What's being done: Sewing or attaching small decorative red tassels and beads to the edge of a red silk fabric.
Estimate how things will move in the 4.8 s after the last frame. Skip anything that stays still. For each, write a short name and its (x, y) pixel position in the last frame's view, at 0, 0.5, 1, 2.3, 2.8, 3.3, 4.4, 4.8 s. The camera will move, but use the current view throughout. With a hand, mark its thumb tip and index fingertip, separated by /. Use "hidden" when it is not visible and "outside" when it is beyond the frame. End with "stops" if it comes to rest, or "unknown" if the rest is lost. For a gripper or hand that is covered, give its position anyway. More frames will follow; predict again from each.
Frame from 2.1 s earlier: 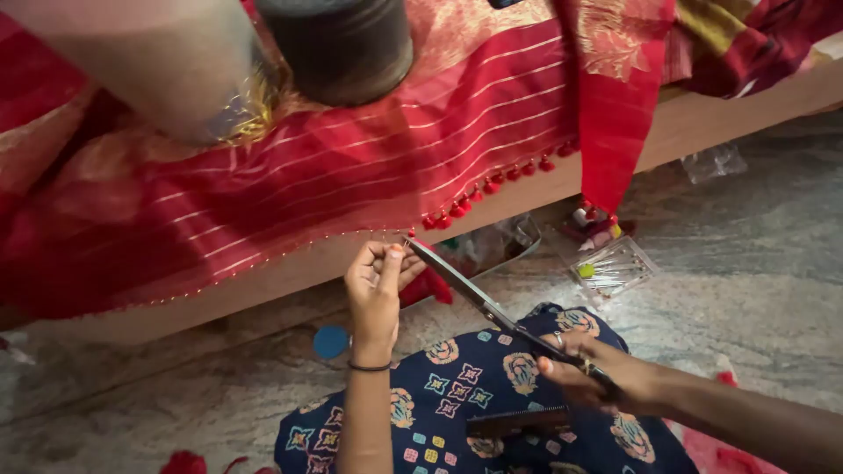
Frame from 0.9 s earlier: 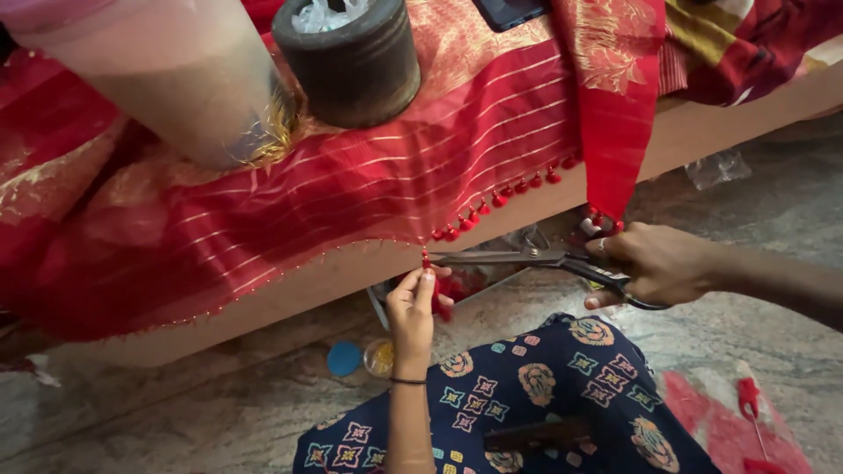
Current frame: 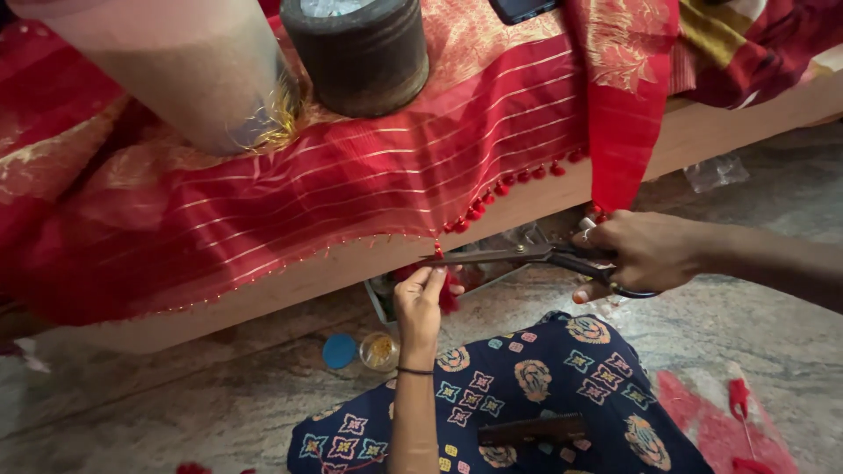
black-handled scissors: (540, 254) (537, 256) (626, 352) hidden hidden hidden hidden hidden
red tassel thread bundle on a needle: (448, 292) (450, 295) (436, 300) (532, 347) (514, 315) (437, 273) (426, 273) (425, 271)
left hand: (440, 266)/(455, 267) (442, 259)/(448, 263) (419, 265)/(427, 262) (418, 223)/(420, 221) (415, 237)/(417, 239) (421, 252)/(424, 253) (414, 253)/(420, 254) (413, 253)/(417, 253)
right hand: (570, 306)/(592, 268) (569, 303)/(609, 279) (650, 363)/(644, 365) (600, 368)/(596, 365) (517, 288)/(506, 284) (439, 241)/(433, 236) (429, 244)/(426, 242) (430, 243)/(426, 241)

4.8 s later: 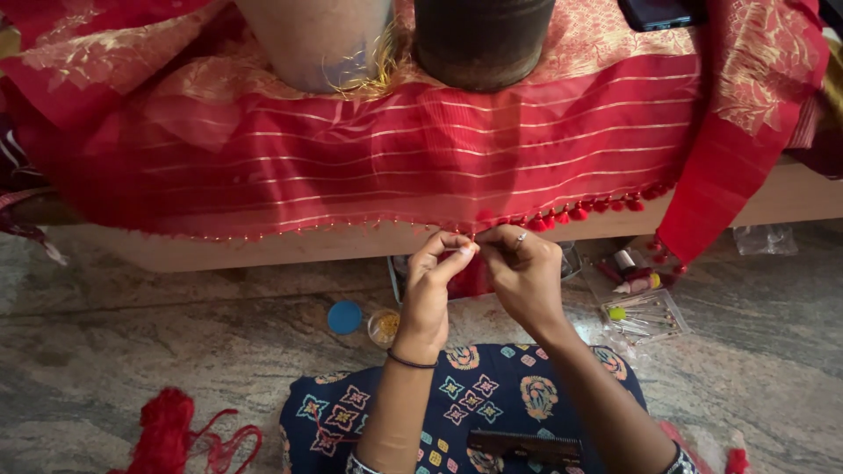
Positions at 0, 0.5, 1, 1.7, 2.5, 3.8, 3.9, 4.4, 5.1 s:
red tassel thread bundle on a needle: (474, 270) (474, 266) (470, 271) (488, 254) (511, 288) (487, 276) (487, 278) (489, 265) (463, 429)
left hand: (468, 249)/(472, 249) (467, 248)/(471, 247) (467, 248)/(471, 249) (509, 243)/(510, 227) (494, 231)/(508, 235) (486, 234)/(470, 242) (485, 238)/(471, 249) (479, 238)/(460, 252) (439, 448)/(419, 451)
right hand: (486, 243)/(482, 240) (484, 243)/(480, 240) (476, 248)/(473, 245) (514, 244)/(511, 232) (517, 221)/(510, 212) (497, 215)/(501, 199) (497, 206)/(496, 205) (488, 210)/(483, 206) (464, 436)/(446, 420)

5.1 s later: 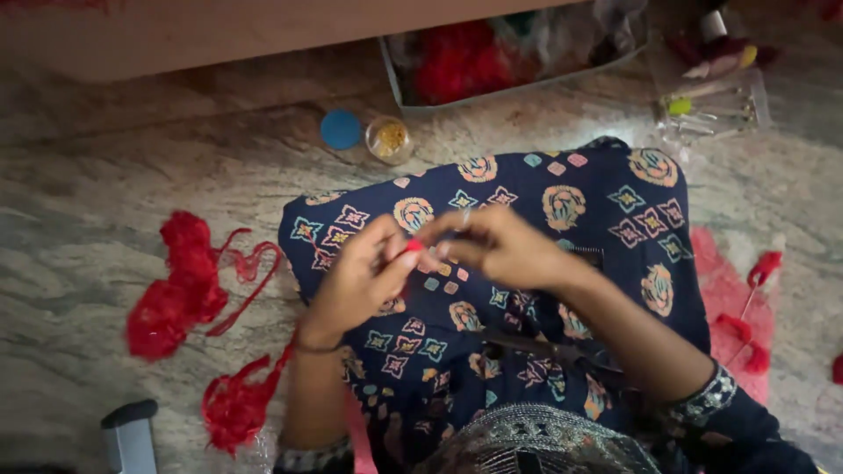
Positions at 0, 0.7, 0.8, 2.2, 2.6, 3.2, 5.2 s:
red tassel thread bundle on a needle: (414, 248) (301, 330) stops
left hand: (414, 256)/(391, 259) (385, 191)/(381, 179) (381, 146)/(377, 134) unknown
right hand: (442, 245)/(423, 229) (592, 163)/(591, 153) (537, 193)/(538, 187) outside outside outside unknown

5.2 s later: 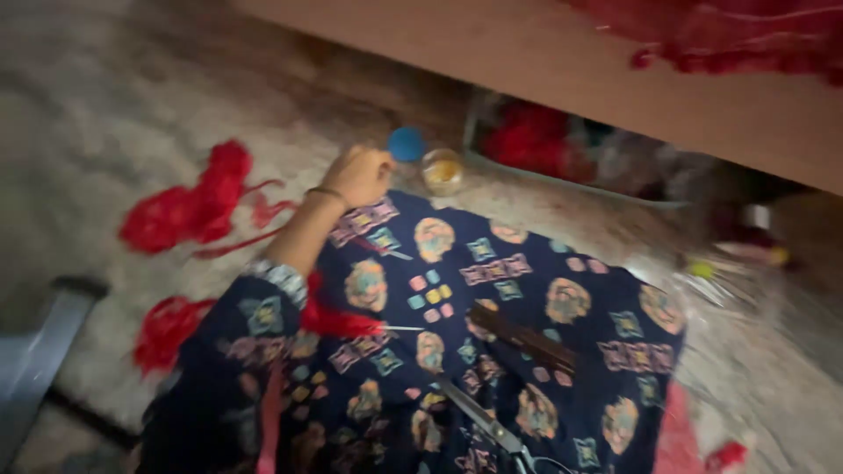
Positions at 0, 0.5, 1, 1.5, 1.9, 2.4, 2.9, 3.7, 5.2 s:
sewing needle with thin red thread: (393, 253) (393, 253) (393, 253) (393, 253) (384, 251) (374, 250) (364, 248) (370, 251) (489, 217)
left hand: (386, 170)/(393, 167) (386, 168)/(389, 166) (443, 161)/(433, 148) (431, 160)/(431, 153) (437, 167)/(437, 153) (435, 160)/(435, 151) (437, 158)/(436, 155) (435, 159)/(430, 158) (478, 171)/(487, 168)

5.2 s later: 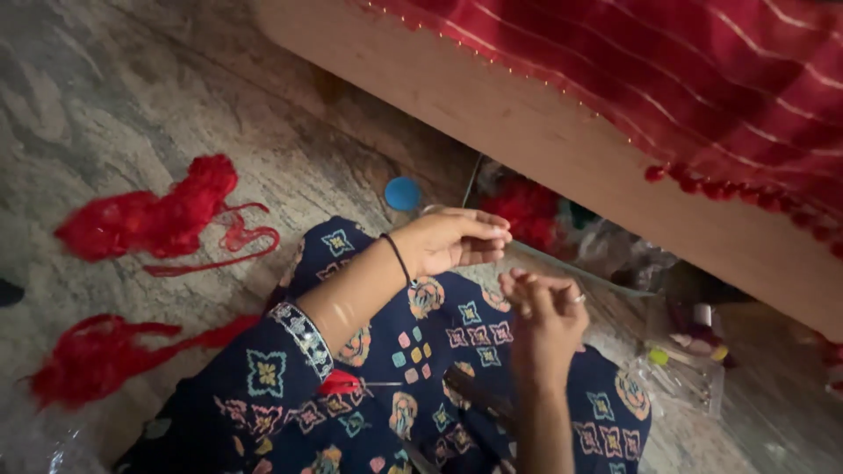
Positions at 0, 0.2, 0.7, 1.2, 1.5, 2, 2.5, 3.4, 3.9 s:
sewing needle with thin red thread: (507, 274) (571, 298) (619, 339) (583, 336) (586, 343) (582, 341) (569, 324) (564, 268) (566, 261)
left hand: (491, 226)/(499, 224) (494, 240)/(501, 240) (459, 357)/(474, 342) (445, 354)/(446, 347) (468, 350)/(458, 333) (461, 354)/(451, 352) (506, 297)/(507, 299) (533, 247)/(546, 250) (544, 250)/(553, 254)
right hand: (539, 279)/(541, 284) (602, 288)/(605, 289) (650, 342)/(655, 348) (588, 336)/(588, 340) (575, 331)/(577, 336) (574, 334)/(574, 337) (567, 324)/(567, 321) (561, 276)/(565, 269) (563, 273)/(569, 265)

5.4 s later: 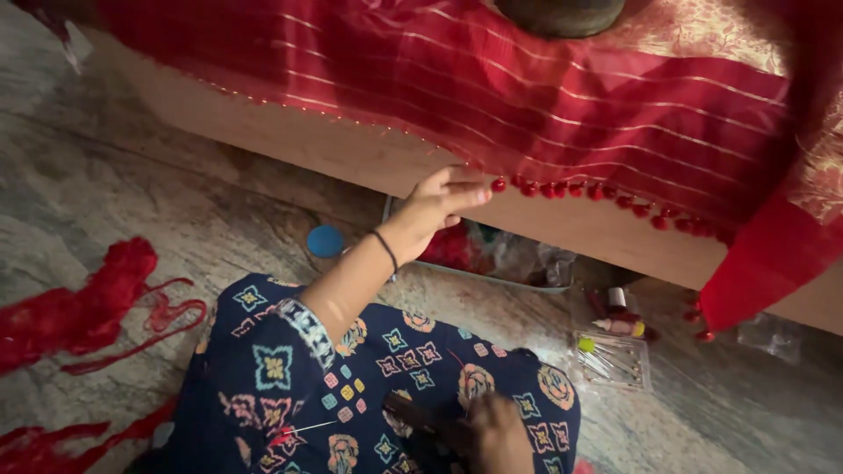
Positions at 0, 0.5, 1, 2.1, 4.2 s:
left hand: (482, 196)/(478, 180) (474, 191)/(476, 190) (461, 181)/(467, 185) (448, 179)/(453, 181) (468, 166)/(469, 170)

